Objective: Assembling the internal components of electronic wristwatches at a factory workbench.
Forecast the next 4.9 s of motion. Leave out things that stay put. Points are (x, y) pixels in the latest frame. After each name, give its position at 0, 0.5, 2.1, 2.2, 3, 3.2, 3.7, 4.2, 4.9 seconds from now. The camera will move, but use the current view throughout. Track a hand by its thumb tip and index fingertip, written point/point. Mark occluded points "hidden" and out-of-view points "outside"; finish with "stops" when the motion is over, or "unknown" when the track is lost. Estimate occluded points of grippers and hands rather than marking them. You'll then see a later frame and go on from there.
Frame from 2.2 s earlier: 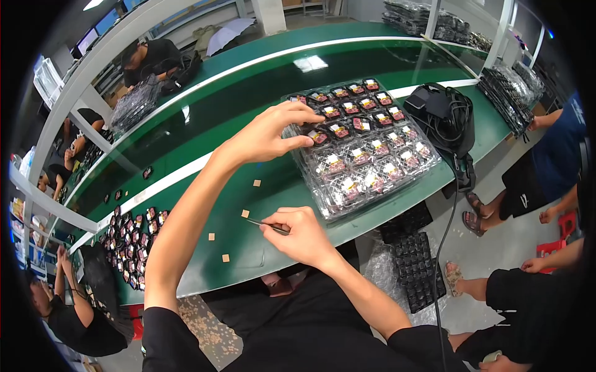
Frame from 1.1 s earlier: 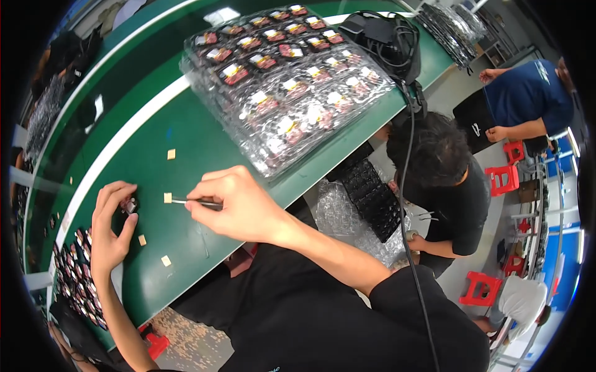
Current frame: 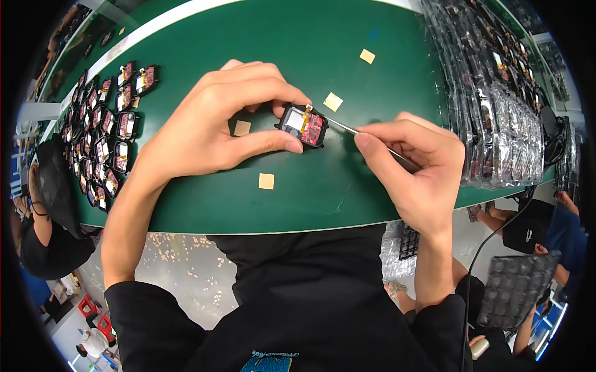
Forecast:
metal tweezers: (371, 143) (360, 135) (357, 141) (357, 141) (353, 144) (356, 145) (377, 123) (354, 119) (364, 131)
black watch case with red circuit board: (304, 125) (303, 125) (298, 131) (297, 131) (297, 134) (297, 130) (280, 80) (542, 133) (544, 137)
left hand: (286, 154)/(305, 105) (282, 153)/(305, 102) (280, 160)/(298, 110) (280, 160)/(297, 110) (279, 161)/(296, 117) (279, 155)/(296, 113) (270, 118)/(276, 63) (526, 128)/(534, 114) outside
right hand: (365, 138)/(363, 131) (352, 131)/(349, 123) (350, 139)/(345, 128) (350, 140)/(344, 128) (347, 143)/(341, 132) (351, 140)/(348, 131) (369, 114)/(368, 105) (349, 115)/(344, 105) (352, 127)/(349, 119)

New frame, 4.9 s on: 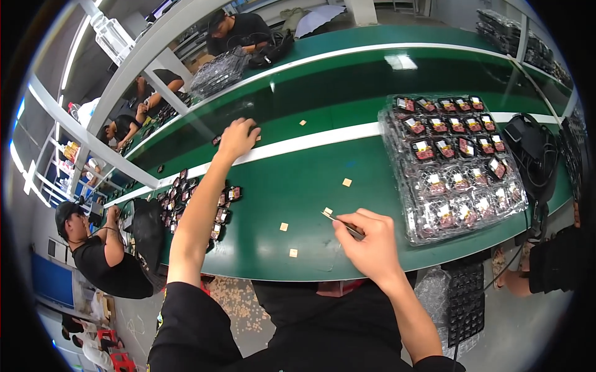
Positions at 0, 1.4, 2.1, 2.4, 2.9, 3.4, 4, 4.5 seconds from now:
metal tweezers: (344, 225) (344, 230) (343, 230) (340, 229) (341, 233) stops
black watch case with red circuit board: (252, 130) (316, 226) (316, 225) (315, 226) (311, 229) stops
left hand: (254, 132)/(251, 127) (306, 238)/(320, 211) (306, 242)/(313, 213) (303, 242)/(313, 215) (298, 243)/(312, 217) (300, 241)/(310, 220) (296, 242)/(308, 221) (300, 246)/(308, 223)
right hand: (335, 224)/(336, 220) (343, 229)/(340, 222) (343, 231)/(337, 219) (342, 230)/(334, 219) (340, 235)/(334, 227) (342, 238)/(337, 229) stops

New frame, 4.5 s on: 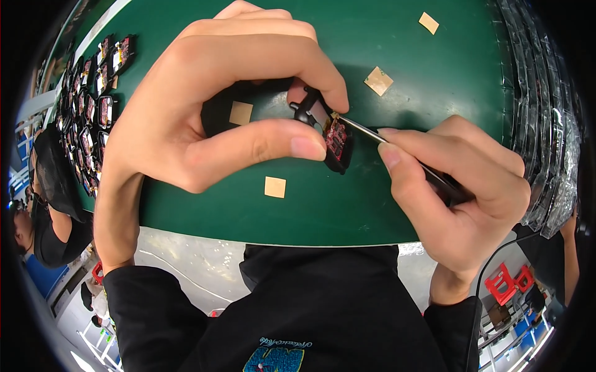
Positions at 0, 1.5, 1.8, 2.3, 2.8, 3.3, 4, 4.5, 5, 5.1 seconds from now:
metal tweezers: (399, 152) (407, 115) (410, 117) (398, 121) (381, 96) (387, 106) (430, 125) stops
black watch case with red circuit board: hidden hidden hidden hidden hidden outside outside (355, 98) stops
right hand: (398, 157)/(393, 138) (405, 119)/(401, 95) (399, 112)/(388, 98) (385, 116)/(386, 102) (372, 93)/(368, 78) (383, 105)/(377, 91) (417, 118)/(422, 99) (416, 120)/(416, 112) (419, 122)/(417, 110) (422, 124)/(421, 106)

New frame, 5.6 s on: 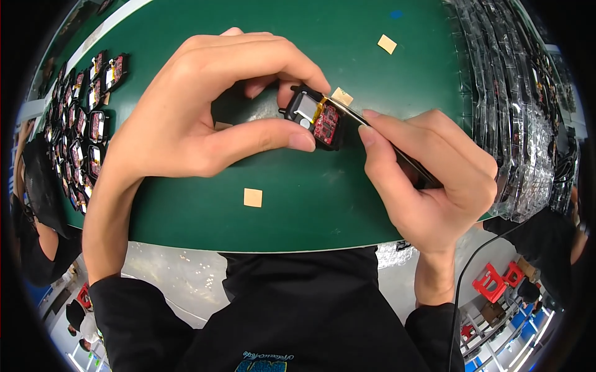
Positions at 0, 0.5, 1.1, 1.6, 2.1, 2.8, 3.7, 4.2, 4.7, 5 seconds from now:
metal tweezers: (382, 139) (377, 140) (370, 147) (384, 130) (365, 108) (352, 109) (358, 112) (365, 122) (404, 115) (403, 123)
black watch case with red circuit board: (316, 117) (310, 124) (307, 129) (301, 112) (562, 184) (545, 166) stops
black watch case with red circuit board: hidden hidden hidden hidden hidden hidden hidden outside (299, 11) (301, 49)
left hand: (289, 160)/(315, 89) (282, 172)/(312, 95) (282, 166)/(308, 106) (269, 133)/(289, 83) (553, 189)/(568, 163) (512, 11)/outside outside outside (254, 51)/outside (272, 102)/(282, 27)
right hand: (375, 136)/(372, 115) (371, 144)/(365, 126) (364, 146)/(362, 133) (377, 117)/(379, 110) (359, 116)/(355, 108) (353, 112)/(347, 104) (354, 113)/(350, 97) (364, 120)/(362, 106) (399, 114)/(403, 104) (395, 116)/(399, 104)

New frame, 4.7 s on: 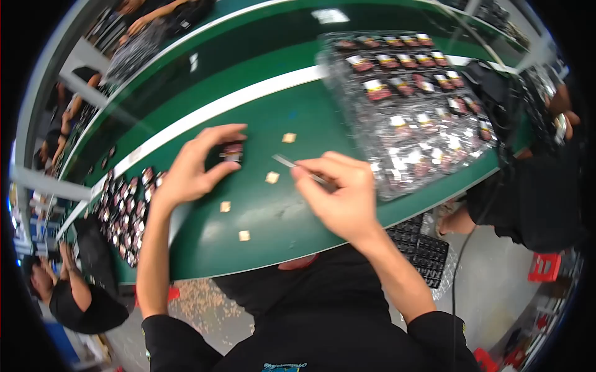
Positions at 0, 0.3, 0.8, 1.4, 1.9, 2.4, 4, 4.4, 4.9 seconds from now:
metal tweezers: (304, 172) (307, 176) (300, 191) (299, 190) (296, 191) (295, 195) (290, 186) stops
black watch case with red circuit board: (232, 151) (230, 169) (241, 189) (246, 187) (246, 190) (248, 195) (232, 152) (466, 129) (477, 135)
left hand: (233, 165)/(239, 124) (247, 190)/(240, 150) (262, 214)/(264, 176) (262, 216)/(260, 176) (256, 222)/(258, 180) (256, 227)/(260, 186) (238, 177)/(232, 134) (457, 147)/(466, 120) (422, 129)/(430, 108)
right hand: (300, 172)/(301, 166) (301, 174)/(302, 167) (298, 193)/(295, 185) (298, 191)/(290, 182) (293, 194)/(285, 185) (292, 197)/(286, 190) (286, 183)/(281, 178) (282, 186)/(279, 178) (283, 191)/(281, 184)

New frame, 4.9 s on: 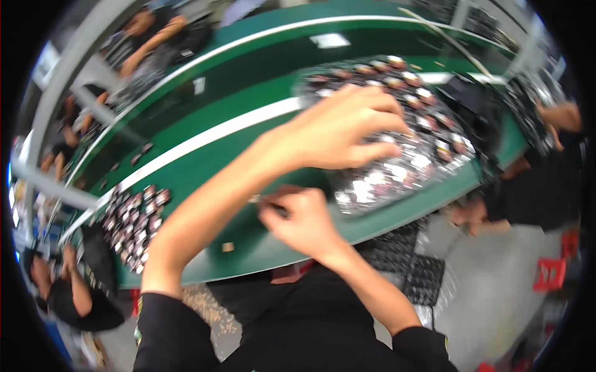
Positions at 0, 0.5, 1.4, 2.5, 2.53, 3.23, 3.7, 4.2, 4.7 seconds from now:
metal tweezers: (273, 206) (276, 208) (284, 204) (279, 204) (280, 204) (276, 214) stops
black watch case with red circuit board: (147, 147) (151, 146) (187, 187) (252, 214) (251, 214) (253, 219) (251, 216) (249, 220) (249, 221)
left hand: (386, 150)/(395, 129) (166, 144)/(155, 141) (198, 196)/(195, 173) (250, 234)/(254, 199) (250, 232)/(253, 198) (244, 239)/(247, 205) (245, 235)/(244, 203) (241, 240)/(244, 206) (242, 240)/(245, 208)
right hand: (265, 209)/(264, 203) (272, 208)/(272, 201) (279, 204)/(279, 197) (278, 206)/(275, 198) (280, 206)/(276, 198) (274, 215)/(271, 212) (275, 216)/(267, 207) (274, 217)/(268, 211) (274, 217)/(269, 213)

